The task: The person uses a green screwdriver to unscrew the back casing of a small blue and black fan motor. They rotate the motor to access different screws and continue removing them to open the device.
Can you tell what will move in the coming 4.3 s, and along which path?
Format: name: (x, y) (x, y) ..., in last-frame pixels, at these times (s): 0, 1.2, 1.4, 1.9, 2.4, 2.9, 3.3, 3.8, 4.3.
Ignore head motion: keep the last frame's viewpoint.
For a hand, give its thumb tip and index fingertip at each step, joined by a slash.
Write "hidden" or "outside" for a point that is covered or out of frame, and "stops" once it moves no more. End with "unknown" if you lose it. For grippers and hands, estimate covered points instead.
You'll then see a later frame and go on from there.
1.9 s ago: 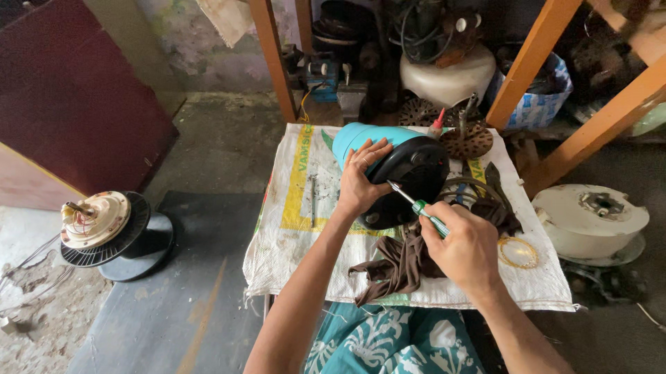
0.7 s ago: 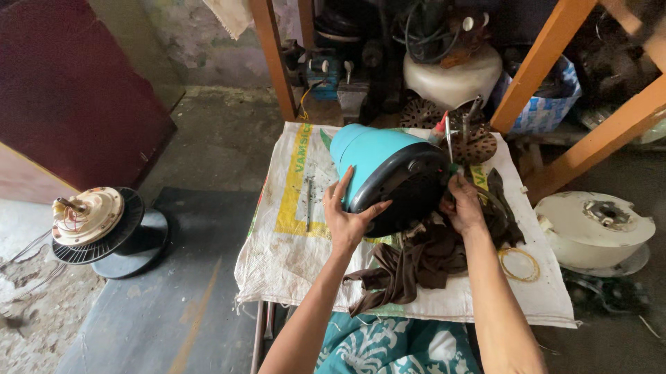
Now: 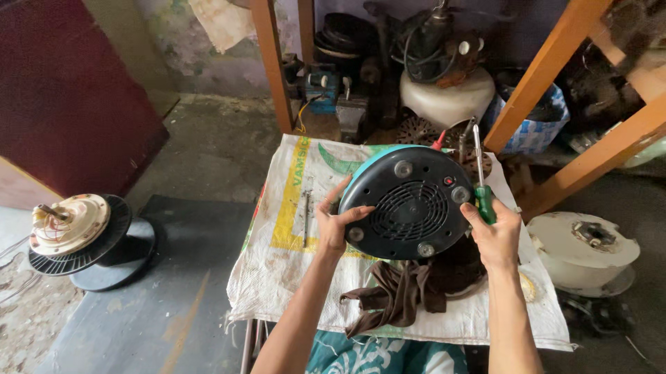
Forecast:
blue and black fan motor: (404, 201) (398, 200) (398, 199) (393, 203) (397, 202) (395, 202) (400, 208) (400, 211) (391, 210)
green-handled screwdriver: (484, 197) (472, 188) (469, 186) (461, 191) (465, 187) (462, 183) (462, 177) (454, 166) (442, 166)
metal screwdriver shaft: (479, 156) (461, 145) (456, 144) (444, 149) (450, 146) (448, 140) (444, 135) (425, 129) (413, 129)
left hand: (367, 212)/(354, 178) (353, 219)/(346, 185) (351, 220)/(345, 188) (346, 226)/(342, 193) (347, 226)/(342, 196) (345, 228)/(338, 197) (355, 237)/(347, 211) (357, 247)/(349, 218) (341, 243)/(347, 234)
right hand: (463, 204)/(469, 209) (450, 190)/(463, 195) (446, 190)/(463, 189) (436, 196)/(456, 197) (439, 190)/(458, 194) (436, 184)/(455, 191) (434, 181)/(453, 174) (427, 172)/(446, 161) (415, 172)/(442, 174)

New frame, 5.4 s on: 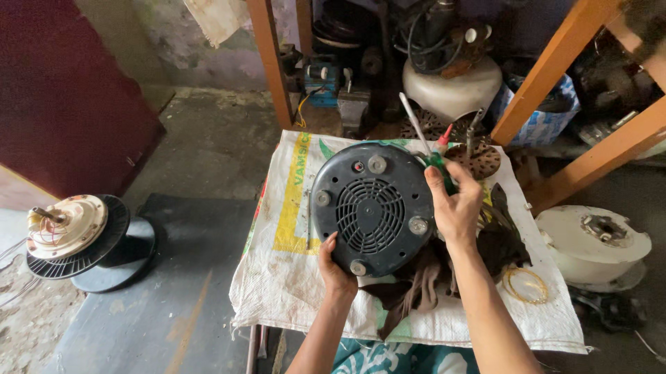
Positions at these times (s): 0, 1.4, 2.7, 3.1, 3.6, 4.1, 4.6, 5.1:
blue and black fan motor: (373, 208) (392, 219) (389, 223) (406, 264) stops
green-handled screwdriver: (438, 168) (452, 196) (441, 217) (408, 243) (397, 248) (397, 257) (372, 236) (399, 256)
metal screwdriver shaft: (415, 125) (432, 151) (427, 172) (385, 201) (376, 205) (376, 212) (350, 202) (345, 168)
left hand: (331, 243)/(337, 232) (378, 250)/(352, 225) (379, 242)/(374, 268) (363, 204)/(364, 199) (372, 206)/(378, 201) (362, 193)/(380, 207) (337, 184)/(354, 199) (327, 120)/(345, 141)
right hand: (428, 166)/(434, 161) (444, 192)/(446, 191) (439, 218)/(429, 220) (419, 239)/(404, 253) (406, 239)/(390, 253) (404, 248)/(390, 270) (374, 240)/(372, 257) (399, 260)/(393, 281)

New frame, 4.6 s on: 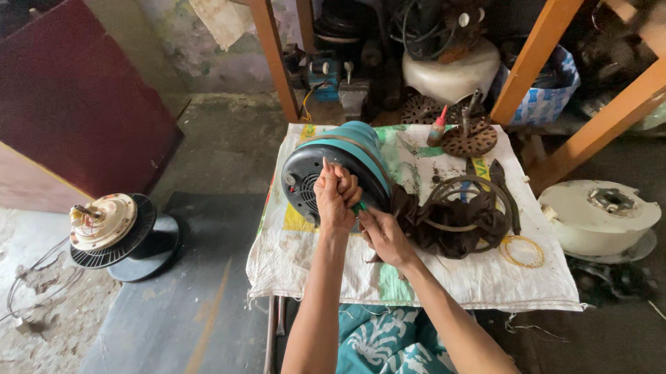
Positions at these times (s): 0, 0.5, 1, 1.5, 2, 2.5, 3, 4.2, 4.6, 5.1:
blue and black fan motor: (336, 171) (336, 171) (336, 171) (336, 171) (336, 171) (336, 171) (336, 171) (338, 175) (334, 179) (348, 185)
green-handled screwdriver: (359, 209) (384, 225) (406, 192) (421, 182) (414, 191) (415, 198) (400, 219) (395, 199) (407, 204) (426, 208)
metal screwdriver shaft: (337, 180) (329, 148) (380, 178) (374, 180) (362, 179) (390, 174) (375, 186) (383, 163) (405, 165) (399, 169)
left hand: (323, 164)/(339, 176) (309, 106)/(327, 124) (387, 178)/(395, 170) (375, 184)/(387, 176) (384, 192)/(390, 182) (402, 200)/(367, 136) (341, 151)/(367, 181) (324, 153)/(321, 127) (344, 188)/(345, 118) (366, 181)/(354, 123)
right hand: (361, 213)/(361, 229) (384, 229)/(381, 249) (401, 196)/(401, 194) (419, 191)/(418, 170) (414, 198)/(413, 180) (406, 201)/(409, 190) (395, 221)/(398, 221) (396, 205)/(385, 208) (407, 206)/(398, 210) (423, 217)/(437, 206)

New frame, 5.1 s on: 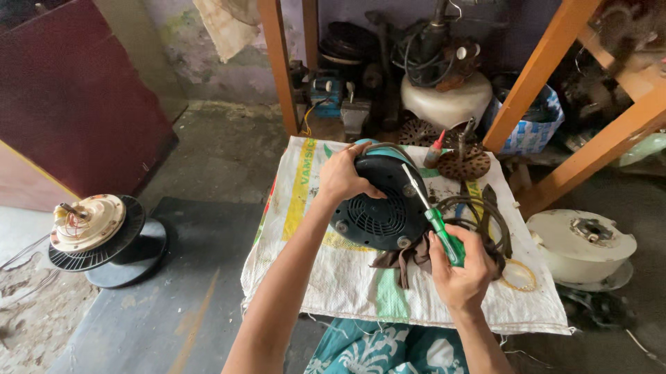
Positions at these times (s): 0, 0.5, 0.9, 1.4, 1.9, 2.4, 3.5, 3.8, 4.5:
green-handled screwdriver: (439, 226) (424, 230) (418, 228) (414, 221) (408, 218) (405, 214) (410, 213) stops
metal screwdriver shaft: (415, 187) (404, 198) (402, 195) (401, 194) (399, 192) (397, 190) (401, 190) (400, 188) (401, 182)
right hand: (436, 235)/(450, 224) (419, 235)/(432, 232) (411, 230)/(425, 228) (405, 225)/(420, 223) (399, 221)/(413, 219) (393, 216)/(406, 217) (397, 217)/(409, 218) (397, 221)/(407, 220) (399, 210)/(401, 208)

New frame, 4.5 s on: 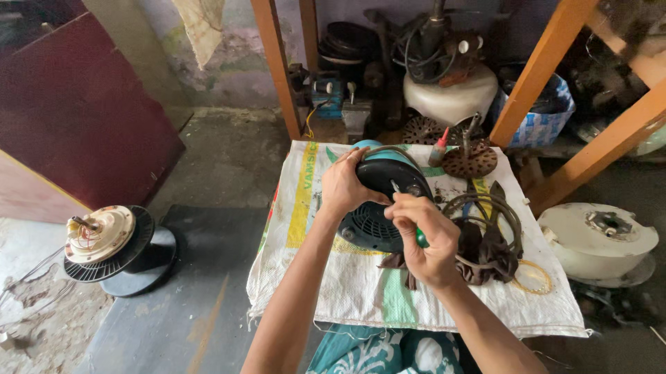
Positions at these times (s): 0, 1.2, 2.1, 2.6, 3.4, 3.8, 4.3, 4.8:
green-handled screwdriver: (412, 220) (401, 204) (406, 205) (419, 216) (411, 210) (408, 210) (418, 202) (398, 208)
right hand: (394, 218)/(396, 215) (398, 236)/(407, 242) (385, 260)/(415, 244) (413, 223)/(411, 220) (409, 258)/(426, 248) (400, 262)/(412, 245) (451, 213)/(430, 229) (379, 277)/(407, 244)

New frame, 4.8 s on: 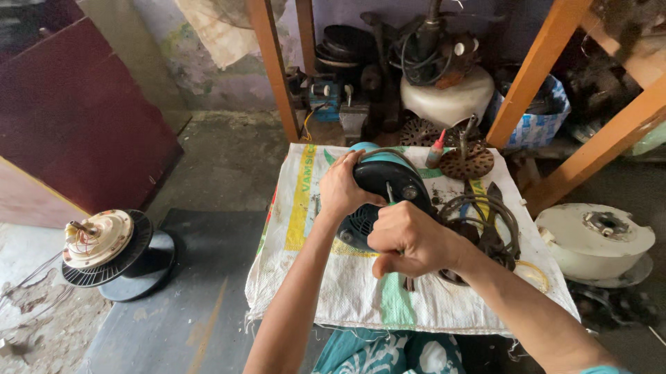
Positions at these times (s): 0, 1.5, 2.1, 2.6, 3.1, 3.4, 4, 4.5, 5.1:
green-handled screwdriver: (394, 211) (395, 210) (406, 209) (404, 207) (404, 211) (413, 204) (393, 205) (401, 207) (400, 204)
right hand: (376, 277)/(403, 246) (374, 272)/(403, 243) (426, 210)/(411, 218) (421, 220)/(407, 226) (403, 251)/(408, 244) (424, 230)/(417, 228) (382, 234)/(386, 239) (388, 252)/(412, 242) (407, 219)/(396, 226)

